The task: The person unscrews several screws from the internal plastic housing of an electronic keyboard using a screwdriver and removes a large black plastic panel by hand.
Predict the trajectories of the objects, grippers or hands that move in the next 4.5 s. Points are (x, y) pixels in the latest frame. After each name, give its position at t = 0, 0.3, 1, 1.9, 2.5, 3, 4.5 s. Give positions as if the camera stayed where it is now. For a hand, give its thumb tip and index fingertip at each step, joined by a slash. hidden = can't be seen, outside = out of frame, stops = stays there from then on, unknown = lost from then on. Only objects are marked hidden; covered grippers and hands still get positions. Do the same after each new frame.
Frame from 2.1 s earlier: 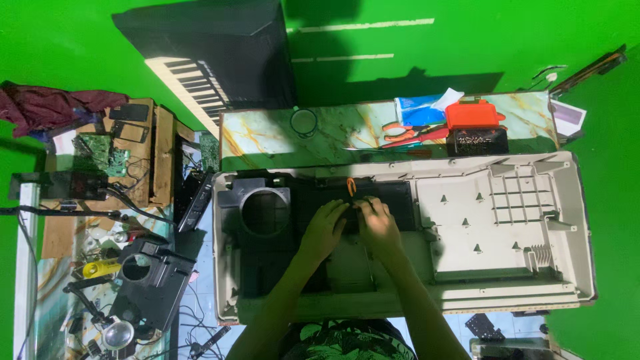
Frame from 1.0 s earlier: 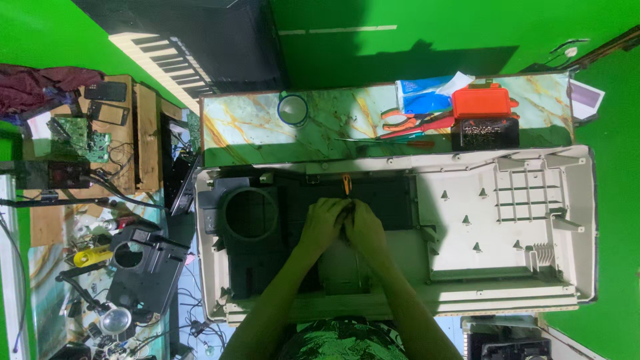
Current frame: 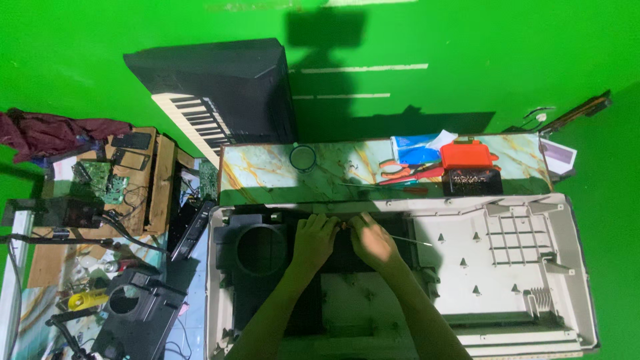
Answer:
orange-handled screwdriver: (352, 226) (352, 215) (345, 185) (340, 192) (339, 191) (340, 188) (327, 188)
large black plastic panel with round speaker opening: (292, 253) (292, 253) (292, 253) (292, 253) (292, 253) (292, 253) (307, 249)
left hand: (338, 229)/(336, 220) (332, 216)/(330, 209) (334, 192)/(333, 187) (336, 202)/(332, 197) (332, 201)/(329, 192) (333, 199)/(330, 189) (279, 271)/(277, 254)
right hand: (371, 212)/(358, 200) (364, 214)/(353, 199) (349, 181)/(343, 177) (346, 189)/(342, 189) (344, 190)/(340, 186) (342, 190)/(340, 180) (302, 273)/(299, 255)

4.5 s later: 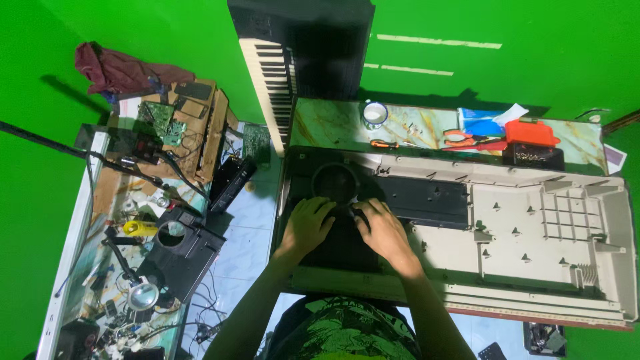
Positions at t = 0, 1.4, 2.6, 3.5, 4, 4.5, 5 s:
large black plastic panel with round speaker opening: (368, 198) (366, 200) (370, 194) (371, 186) (368, 193) (376, 209) (388, 234)
left hand: (333, 219)/(332, 203) (330, 218)/(335, 205) (332, 214)/(336, 200) (331, 207)/(333, 193) (328, 212)/(331, 199) (333, 223)/(339, 207) (341, 243)/(346, 229)
right hand: (358, 221)/(356, 205) (358, 188)/(333, 179) (345, 212)/(338, 198) (348, 211)/(341, 193) (345, 217)/(338, 202) (349, 224)/(346, 210) (354, 247)/(356, 232)

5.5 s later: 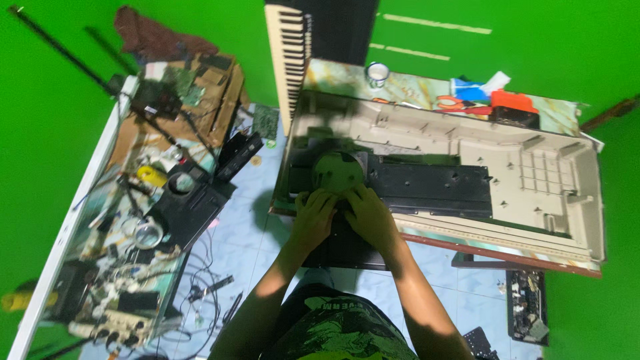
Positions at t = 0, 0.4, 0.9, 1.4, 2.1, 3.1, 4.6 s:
large black plastic panel with round speaker opening: (372, 188) (331, 191) (261, 191) (193, 181) (156, 193) (145, 174) (194, 197)
left hand: (334, 211)/(336, 196) (300, 224)/(300, 209) (245, 236)/(237, 222) (187, 227)/(176, 215) (158, 240)/(146, 230) (154, 221)/(142, 214) (202, 225)/(196, 220)
right hand: (347, 212)/(344, 193) (312, 222)/(307, 205) (251, 231)/(238, 220) (190, 222)/(173, 213) (160, 233)/(144, 227) (153, 213)/(138, 207) (197, 224)/(188, 223)

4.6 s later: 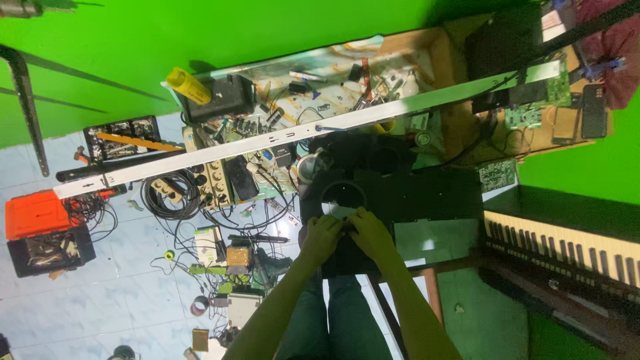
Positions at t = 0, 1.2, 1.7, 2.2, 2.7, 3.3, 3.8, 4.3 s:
large black plastic panel with round speaker opening: (377, 205) (385, 172) (381, 172) (375, 163) (378, 157) (374, 152) (369, 143) (369, 144)
left hand: (347, 230)/(349, 218) (353, 191)/(360, 179) (351, 193)/(354, 180) (349, 189)/(352, 179) (358, 182)/(358, 171) (352, 179)/(352, 171) (351, 169)/(348, 159) (353, 173)/(350, 162)
right hand: (347, 231)/(344, 217) (352, 187)/(354, 174) (348, 192)/(349, 179) (348, 185)/(344, 170) (356, 179)/(350, 167) (349, 178)/(343, 166) (345, 167)/(339, 156) (348, 168)/(340, 159)

